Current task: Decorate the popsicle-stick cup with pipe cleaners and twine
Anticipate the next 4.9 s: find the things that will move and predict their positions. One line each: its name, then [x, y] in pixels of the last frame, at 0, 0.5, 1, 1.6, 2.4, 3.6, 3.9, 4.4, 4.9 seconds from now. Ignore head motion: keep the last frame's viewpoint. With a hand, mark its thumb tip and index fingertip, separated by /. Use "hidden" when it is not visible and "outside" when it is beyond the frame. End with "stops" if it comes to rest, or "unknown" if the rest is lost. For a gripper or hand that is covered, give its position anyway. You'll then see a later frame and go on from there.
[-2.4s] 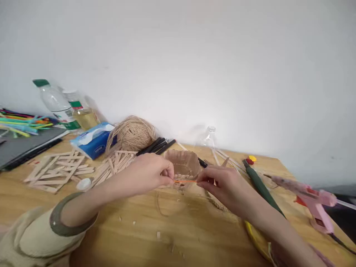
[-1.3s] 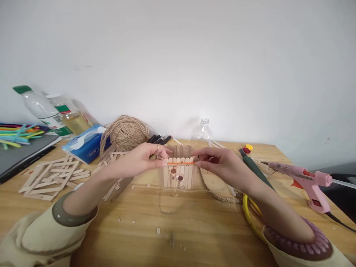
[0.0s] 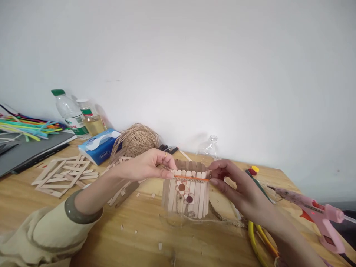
popsicle-stick cup: [186, 191] [186, 197] [185, 210] [191, 193] [186, 170] stops
orange pipe cleaner: [191, 179] [190, 186] [194, 188] [197, 174] [193, 166] [189, 176] [189, 174] [191, 176] [202, 177]
left hand: [175, 180]/[173, 176] [173, 181]/[171, 179] [171, 180]/[171, 178] [178, 165]/[184, 153] [178, 160]/[179, 145] [172, 157]/[175, 140] [169, 152]/[173, 153] [180, 174]/[182, 175] [189, 171]/[192, 174]
right hand: [214, 176]/[209, 173] [208, 185]/[208, 179] [217, 194]/[203, 191] [218, 183]/[210, 185] [211, 165]/[210, 158] [206, 170]/[204, 173] [209, 174]/[202, 171] [204, 173]/[199, 174] [216, 177]/[208, 174]

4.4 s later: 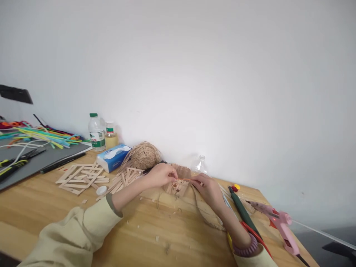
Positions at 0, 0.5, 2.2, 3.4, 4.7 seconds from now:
orange pipe cleaner: [184, 179] [190, 177] [200, 218] stops
dark red pipe-cleaner spiral: [234, 188] [234, 188] [232, 187] [181, 170] [175, 171]
left hand: [176, 179]/[178, 181] [183, 175]/[185, 178] [175, 183]/[180, 188] [174, 163]/[174, 164] [178, 170]/[176, 161]
right hand: [193, 180]/[190, 181] [201, 180]/[196, 179] [229, 186]/[231, 183] [182, 173]/[181, 169] unknown

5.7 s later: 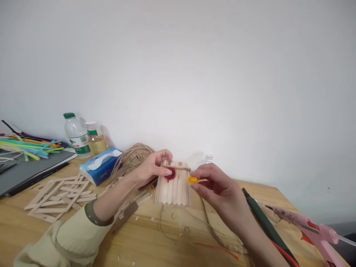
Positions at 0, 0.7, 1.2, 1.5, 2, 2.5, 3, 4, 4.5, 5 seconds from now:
popsicle-stick cup: [174, 185] [171, 174] [174, 170] [174, 171] [175, 176] [174, 177] [176, 189] [186, 179] [188, 173] [182, 178]
dark red pipe-cleaner spiral: [170, 173] [176, 175] [181, 186] [183, 187] [186, 195] [230, 182] [237, 196] hidden hidden hidden
yellow pipe-cleaner spiral: [192, 179] [178, 184] [179, 188] [179, 190] [180, 193] [223, 182] [230, 192] hidden hidden hidden
left hand: [173, 173]/[170, 161] [176, 175]/[173, 168] [181, 187]/[184, 181] [185, 189]/[186, 183] [164, 183]/[167, 182] [173, 182]/[166, 181] [172, 191]/[177, 182] [183, 191]/[186, 163] [191, 191]/[182, 158] [173, 184]/[176, 150]
right hand: [192, 183]/[190, 179] [183, 187]/[180, 188] [183, 191]/[179, 194] [179, 191]/[184, 190] [182, 197]/[182, 194] [221, 187]/[219, 187] [232, 188]/[233, 185] [199, 181]/[197, 177] [191, 180]/[190, 178] [197, 188]/[192, 189]

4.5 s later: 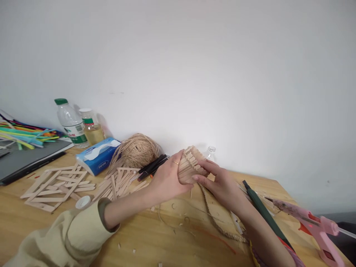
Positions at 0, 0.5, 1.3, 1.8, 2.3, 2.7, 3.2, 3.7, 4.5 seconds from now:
popsicle-stick cup: [191, 165] [184, 170] [182, 178] [184, 177] [184, 176] [188, 160] [185, 157] [186, 162] [192, 150]
left hand: [193, 183]/[184, 149] [175, 176]/[178, 142] [172, 191]/[180, 158] [176, 193]/[182, 160] [180, 191]/[181, 159] [180, 178]/[182, 155] [172, 170]/[175, 175] [172, 178]/[178, 183] [188, 171]/[182, 143]
right hand: [194, 173]/[193, 170] [201, 181]/[194, 182] [190, 195]/[192, 160] [193, 193]/[188, 165] [187, 192]/[186, 164] [197, 174]/[205, 150] [197, 172]/[208, 170] [201, 175]/[196, 178] [202, 163]/[210, 148]

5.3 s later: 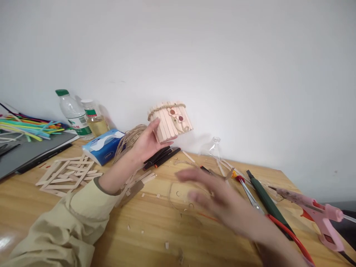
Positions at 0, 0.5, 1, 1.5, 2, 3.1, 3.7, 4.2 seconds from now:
popsicle-stick cup: [171, 122] [165, 117] [169, 122] [177, 147] [190, 173] [188, 169] [187, 168] [183, 170]
orange pipe cleaner: [209, 217] [214, 210] [222, 218] stops
thin twine strand: [174, 205] [183, 174] [186, 179] [186, 179] hidden hidden hidden hidden
small twine snippet: hidden hidden hidden [195, 182] [204, 167] stops
left hand: [161, 119]/[170, 119] [152, 111]/[166, 114] [157, 117]/[170, 118] [164, 139]/[175, 138] [176, 162]/[187, 160] [172, 159]/[185, 157] [172, 159]/[184, 154] [170, 177]/[179, 154]
right hand: [184, 203]/[174, 180] [170, 215]/[164, 189] [164, 193]/[160, 199] [199, 181]/[196, 182] [209, 169]/[206, 169] [207, 171]/[207, 169] [207, 169]/[211, 172] [206, 167]/[210, 169]

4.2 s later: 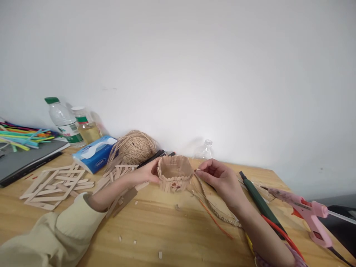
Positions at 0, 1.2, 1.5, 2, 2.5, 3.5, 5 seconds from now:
popsicle-stick cup: [175, 174] [179, 170] [179, 170] [179, 170] [178, 173] [180, 171] [188, 159]
small twine snippet: [194, 171] [178, 172] [174, 170] hidden hidden hidden hidden
left hand: [163, 182]/[172, 158] [176, 171]/[183, 174] [168, 169]/[173, 173] [164, 160]/[164, 169] [172, 186]/[172, 180] [174, 182]/[174, 184] [170, 182]/[175, 183]
right hand: [196, 170]/[200, 171] [188, 191]/[178, 172] [180, 201]/[171, 171] [196, 183]/[190, 158] [194, 199]/[189, 203] [188, 183]/[186, 182] [202, 187]/[189, 187]

